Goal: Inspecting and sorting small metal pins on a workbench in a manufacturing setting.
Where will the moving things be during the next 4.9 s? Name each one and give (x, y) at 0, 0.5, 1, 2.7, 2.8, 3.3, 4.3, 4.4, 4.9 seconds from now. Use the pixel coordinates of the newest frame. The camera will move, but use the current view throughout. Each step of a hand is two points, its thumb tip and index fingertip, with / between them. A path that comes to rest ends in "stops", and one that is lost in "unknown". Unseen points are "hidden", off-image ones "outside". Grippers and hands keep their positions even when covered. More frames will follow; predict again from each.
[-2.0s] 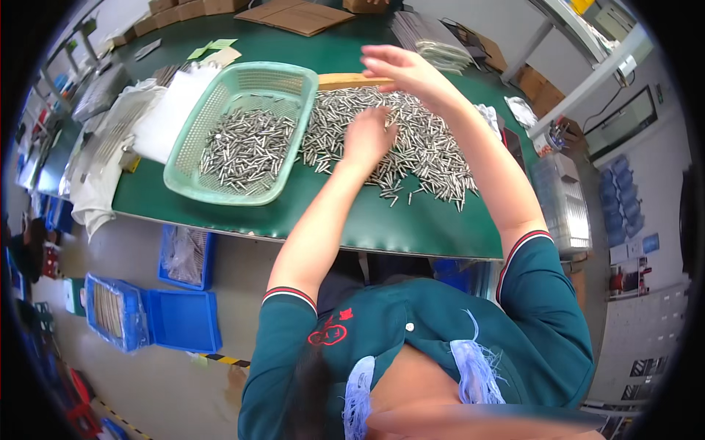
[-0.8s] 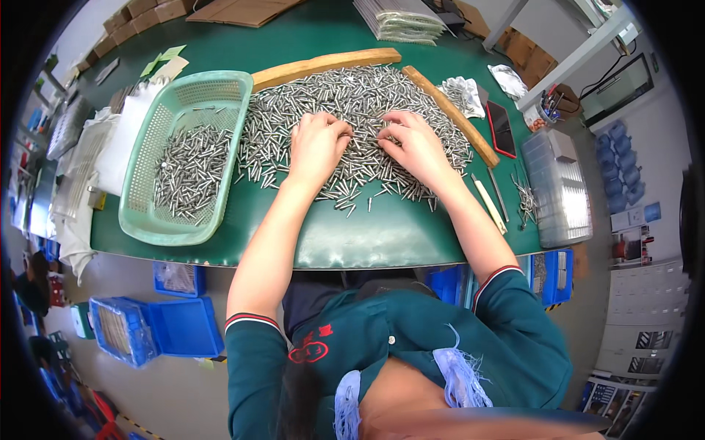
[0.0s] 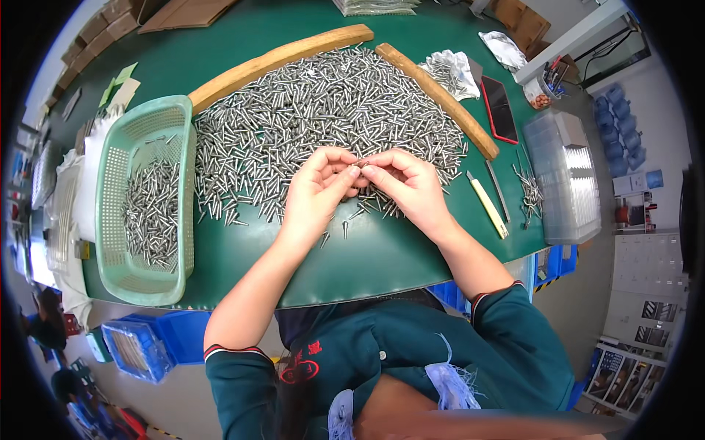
bunch of small metal pins: hidden hidden hidden hidden hidden hidden (384, 165) (390, 170) (378, 184)
left hand: (354, 169)/(353, 159) (355, 173)/(351, 165) (356, 174)/(350, 166) (359, 179)/(356, 160) (361, 179)/(357, 161) (358, 173)/(357, 165) (348, 163)/(356, 156) (343, 160)/(354, 154) (343, 156)/(361, 158)
right hand: (371, 171)/(363, 165) (368, 174)/(363, 170) (369, 174)/(362, 170) (371, 165)/(364, 167) (372, 164)/(365, 166) (372, 168)/(363, 163) (393, 144)/(382, 150) (394, 143)/(382, 149) (368, 167)/(361, 172)

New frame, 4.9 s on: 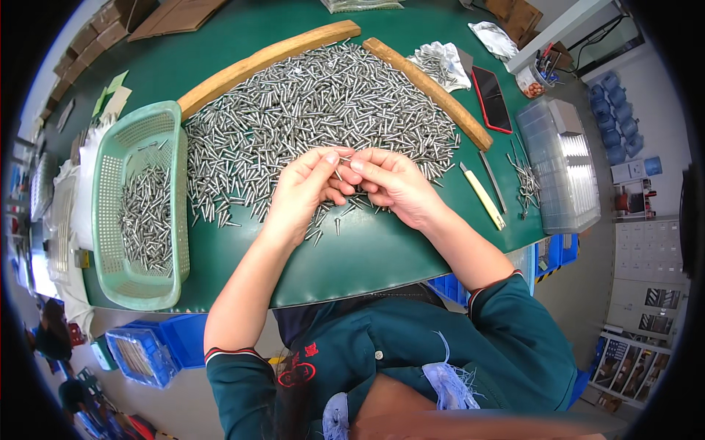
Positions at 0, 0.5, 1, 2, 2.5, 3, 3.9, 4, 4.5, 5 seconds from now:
bunch of small metal pins: (369, 179) (373, 179) (380, 167) (382, 167) (369, 169) (377, 174) (372, 176) stops
left hand: (332, 152)/(350, 153) (343, 163)/(355, 154) (346, 167)/(352, 149) (330, 163)/(336, 139) (323, 163)/(324, 122) (327, 162)/(320, 146) (337, 158)/(340, 142) (335, 156)/(338, 141) (346, 164)/(351, 150) (346, 164)/(350, 149)
right hand: (357, 162)/(351, 168) (361, 163)/(352, 164) (360, 167)/(360, 164) (382, 136)/(374, 147) (371, 149)/(352, 159) (373, 147)/(353, 146) (363, 161)/(355, 158) stops

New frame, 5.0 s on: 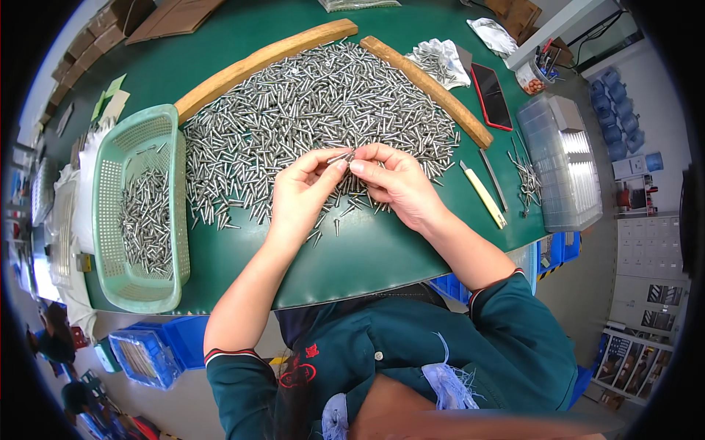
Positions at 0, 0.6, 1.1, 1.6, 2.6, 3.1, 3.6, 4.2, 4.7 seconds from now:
bunch of small metal pins: (371, 181) (378, 172) (372, 183) (377, 168) (371, 183) hidden hidden hidden hidden
small metal pin: hidden hidden hidden hidden (334, 160) (344, 158) (413, 61) hidden hidden
left hand: (343, 165)/(347, 149) (338, 161)/(348, 144) (347, 171)/(350, 147) (326, 164)/(320, 137) (338, 167)/(338, 152) (339, 164)/(345, 148) (324, 157)/(329, 142) (337, 175)/(339, 160) (333, 162)/(340, 144)
right hand: (357, 164)/(353, 161) (372, 142)/(363, 158) (365, 152)/(354, 166) (380, 136)/(363, 147) (356, 160)/(344, 162) (360, 152)/(360, 163) (422, 66)/(406, 70) (345, 170)/(343, 164) (354, 155)/(347, 157)

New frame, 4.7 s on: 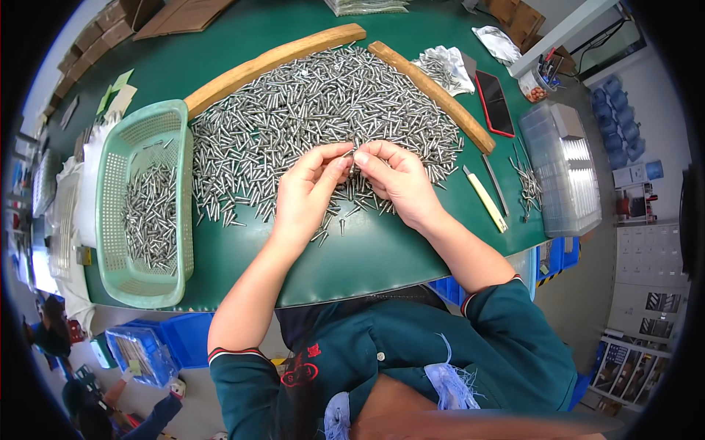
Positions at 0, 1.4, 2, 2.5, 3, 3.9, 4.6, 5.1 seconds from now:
bunch of small metal pins: hidden hidden hidden (374, 175) (372, 187) (401, 153) (387, 164) (394, 162)
small metal pin: (350, 154) (349, 158) (448, 63) hidden hidden hidden hidden hidden
left hand: (341, 163)/(348, 145) (344, 162)/(344, 153) (340, 152)/(345, 140) (338, 155)/(343, 140) (349, 170)/(351, 147) (344, 155)/(333, 137) (355, 136)/(354, 130) (369, 145)/(370, 138)
right hand: (363, 156)/(355, 157) (361, 160)/(353, 157) (449, 66)/(445, 65) (367, 149)/(355, 155) (365, 159)/(357, 168) (397, 128)/(372, 121) (387, 130)/(362, 133) (388, 129)/(373, 133)

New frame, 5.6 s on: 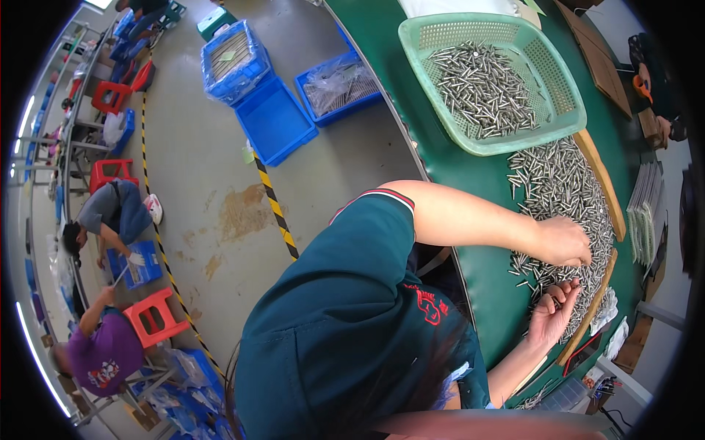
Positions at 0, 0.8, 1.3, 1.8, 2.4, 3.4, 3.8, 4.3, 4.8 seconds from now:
left hand: (575, 268)/(578, 265) (572, 287)/(577, 288) (570, 280)/(572, 277) (559, 275)/(566, 274) (557, 273)/(564, 271) (538, 250)/(556, 238) (558, 252)/(563, 251) (558, 270)/(566, 269) (559, 272)/(565, 271)
right hand: (578, 291)/(576, 279) (576, 291)/(572, 282) (574, 289)/(568, 277) (565, 285)/(557, 281) (570, 283)/(556, 279) (569, 286)/(564, 274) (566, 284)/(560, 269) (567, 284)/(561, 275) (564, 280)/(552, 275)

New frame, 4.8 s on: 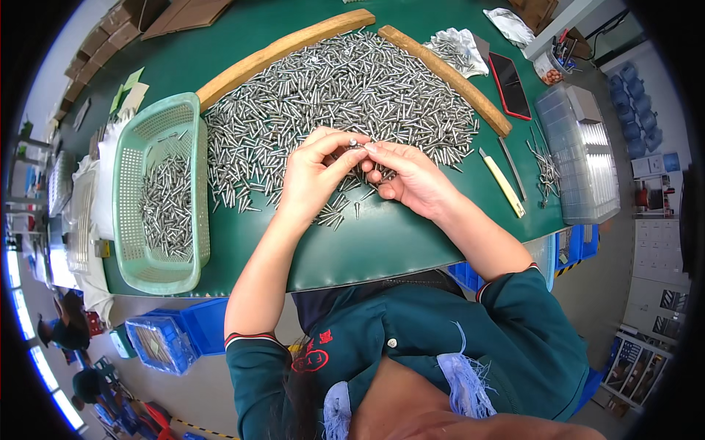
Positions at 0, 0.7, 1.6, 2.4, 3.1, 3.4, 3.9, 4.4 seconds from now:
bunch of small metal pins: (384, 173) hidden (386, 169) (385, 178) (393, 154) (389, 158) (389, 171) (393, 168)
left hand: (359, 152)/(363, 138) (362, 160)/(358, 147) (357, 146)/(363, 138) (361, 153)/(361, 127) (338, 177)/(325, 128) (332, 154)/(328, 137) (356, 153)/(358, 136) (358, 153)/(362, 132)
right hand: (372, 145)/(364, 158) (366, 146)/(365, 160) (377, 142)/(368, 154) (369, 152)/(362, 159) (395, 127)/(369, 133) (391, 124)/(367, 132) (372, 143)/(366, 152) (376, 138)/(370, 149)

